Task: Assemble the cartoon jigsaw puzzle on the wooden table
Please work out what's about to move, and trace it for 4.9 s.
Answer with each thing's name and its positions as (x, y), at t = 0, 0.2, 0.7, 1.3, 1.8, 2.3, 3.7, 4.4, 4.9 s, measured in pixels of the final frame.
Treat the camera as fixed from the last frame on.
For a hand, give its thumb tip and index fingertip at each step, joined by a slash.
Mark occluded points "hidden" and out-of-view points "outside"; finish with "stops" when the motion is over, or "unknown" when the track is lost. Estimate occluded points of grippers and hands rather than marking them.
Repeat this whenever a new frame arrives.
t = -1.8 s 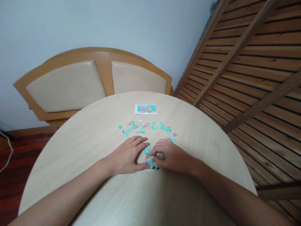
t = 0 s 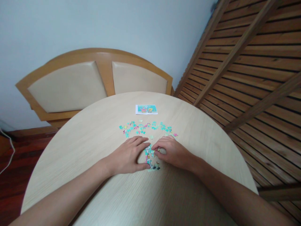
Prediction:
teal and yellow puzzle piece: (152, 152) (152, 152) (151, 151) (152, 151) (152, 152) (150, 153) (153, 159) (152, 157) (150, 158)
right hand: (155, 152)/(152, 151) (156, 151)/(152, 152) (155, 153)/(151, 152) (155, 151)/(150, 148) (154, 152)/(151, 152) (153, 155)/(150, 154) (154, 161)/(155, 161) (153, 155)/(153, 158) (151, 158)/(150, 160)

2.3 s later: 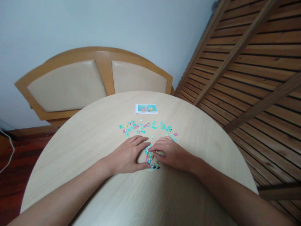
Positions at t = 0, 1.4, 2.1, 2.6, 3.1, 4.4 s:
teal and yellow puzzle piece: (150, 153) (153, 159) stops
right hand: (153, 154)/(150, 154) (154, 161)/(155, 161) (153, 155)/(153, 158) (151, 157)/(150, 160) (150, 158)/(150, 158) (161, 153)/(162, 149)

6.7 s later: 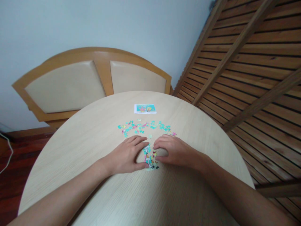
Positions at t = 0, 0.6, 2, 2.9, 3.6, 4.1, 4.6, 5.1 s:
right hand: (156, 158)/(154, 150) (158, 159)/(155, 154) (154, 160)/(154, 160) (156, 161)/(155, 162) (176, 128)/(175, 131) (168, 130)/(168, 130) stops

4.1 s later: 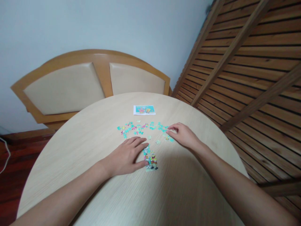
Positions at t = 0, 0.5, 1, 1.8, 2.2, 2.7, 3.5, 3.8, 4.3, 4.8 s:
yellow puzzle piece: (123, 128) (123, 128) hidden hidden (134, 131) (149, 144) (155, 151) stops
left hand: (149, 163)/(150, 145) (149, 164)/(151, 145) (130, 132)/(133, 130) (124, 130)/(127, 130) (135, 131)/(136, 130) (149, 142)/(148, 139) (151, 162)/(152, 147) stops
right hand: (167, 131)/(168, 131) (168, 133)/(168, 131) (168, 133)/(168, 132) (168, 133)/(168, 132) (162, 134)/(162, 135) (150, 144)/(151, 146) (155, 148)/(153, 150) (156, 150)/(155, 153) stops

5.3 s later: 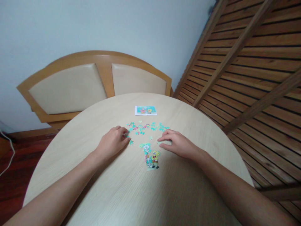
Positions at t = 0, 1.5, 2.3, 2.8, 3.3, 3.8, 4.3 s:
teal and yellow puzzle piece: hidden (149, 144) (151, 151) (151, 153) stops
left hand: (129, 137)/(127, 135) (147, 143)/(146, 144) (146, 157)/(149, 145) (146, 158)/(148, 148) (147, 157)/(148, 148) (145, 152)/(149, 147) (148, 153)/(149, 147)
right hand: (160, 144)/(157, 142) (151, 148)/(150, 145) (153, 150)/(151, 151) (152, 152)/(151, 154) (154, 156)/(153, 154) (154, 161)/(150, 157) (166, 139)/(163, 140)

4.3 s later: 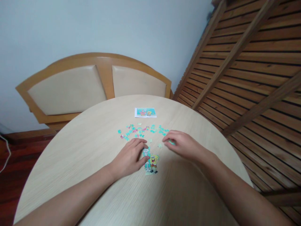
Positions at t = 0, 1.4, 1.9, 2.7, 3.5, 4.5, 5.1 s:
left hand: (147, 156)/(148, 150) (149, 166)/(151, 151) (151, 166)/(152, 150) (139, 143)/(138, 138) (128, 135)/(132, 131) (128, 133)/(131, 130) (139, 152)/(143, 149)
right hand: (165, 142)/(163, 143) (175, 138)/(173, 138) (164, 146)/(161, 139) (169, 141)/(165, 137) (169, 140)/(165, 138) (170, 143)/(167, 139) (170, 141)/(167, 138)

